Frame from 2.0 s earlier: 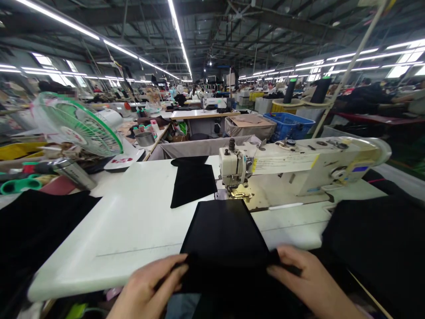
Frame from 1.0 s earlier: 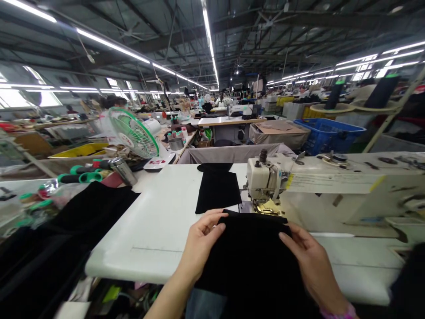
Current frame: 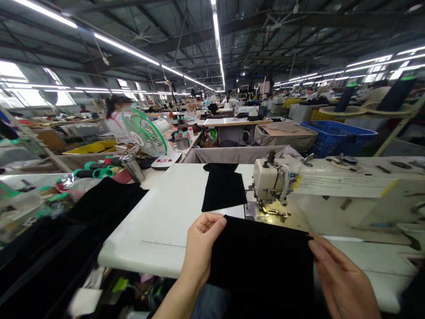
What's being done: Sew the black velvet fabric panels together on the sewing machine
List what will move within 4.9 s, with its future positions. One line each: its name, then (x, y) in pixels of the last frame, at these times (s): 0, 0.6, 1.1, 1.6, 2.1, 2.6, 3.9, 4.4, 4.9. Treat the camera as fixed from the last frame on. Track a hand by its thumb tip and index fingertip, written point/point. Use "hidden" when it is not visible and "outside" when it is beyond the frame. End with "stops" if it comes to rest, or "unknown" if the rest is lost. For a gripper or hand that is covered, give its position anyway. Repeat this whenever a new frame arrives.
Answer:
black velvet fabric panel: (261, 269) (268, 261) (240, 246) (244, 263) (244, 240) (242, 224) (234, 187) (227, 185) (228, 185)
left hand: (225, 219)/(221, 221) (227, 222)/(213, 219) (244, 199)/(237, 195) (253, 217)/(253, 215) (260, 203)/(256, 202) (266, 242)/(267, 242) (252, 203)/(256, 199) (238, 204)/(241, 197) (252, 208)/(249, 201)
right hand: (309, 241)/(305, 236) (304, 235)/(303, 236) (279, 295)/(282, 292) (295, 307)/(278, 302) (284, 275)/(272, 275) (285, 279)/(271, 276) (363, 262)/(357, 249) unknown

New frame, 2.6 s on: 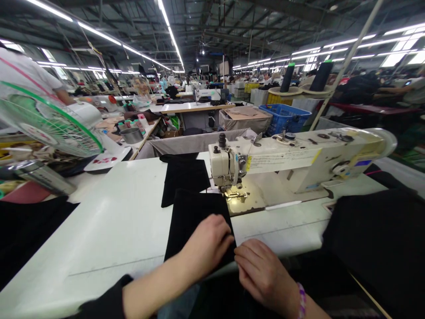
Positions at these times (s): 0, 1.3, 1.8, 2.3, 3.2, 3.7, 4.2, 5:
black velvet fabric panel: (195, 226) (191, 183) (184, 181) stops
black velvet fabric panel: (379, 244) (379, 244) (408, 253) outside outside outside hidden hidden
left hand: (227, 232)/(228, 232) (214, 195)/(219, 190) (199, 199)/(203, 190) (213, 201)/(212, 193) (270, 263)/(284, 232) (319, 254)/(312, 188) (326, 221)/(316, 239) (206, 214)/(207, 201)
right hand: (243, 264)/(232, 266) (302, 227)/(298, 217) unknown

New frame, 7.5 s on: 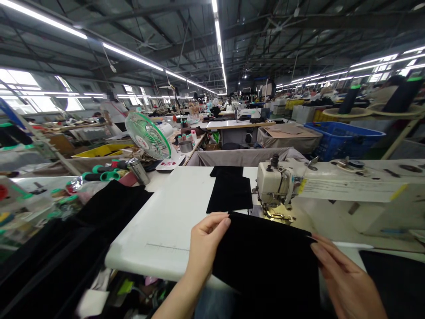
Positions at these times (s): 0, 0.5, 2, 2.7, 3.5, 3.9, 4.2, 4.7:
black velvet fabric panel: (266, 264) (266, 266) (267, 266) (244, 265) (246, 243) (244, 240) (242, 227) (242, 200)
left hand: (230, 220)/(232, 219) (232, 220)/(230, 219) (231, 222)/(214, 226) (259, 219)/(256, 216) (263, 206)/(263, 204) (265, 231)/(267, 228) (261, 270)/(275, 260) (260, 227)/(268, 226)
right hand: (313, 244)/(308, 237) (315, 247)/(312, 239) (313, 238)/(315, 239) (291, 310)/(280, 307) (293, 285)/(279, 279) (295, 287)/(279, 278) (286, 266)/(274, 259) (297, 246)/(289, 239)

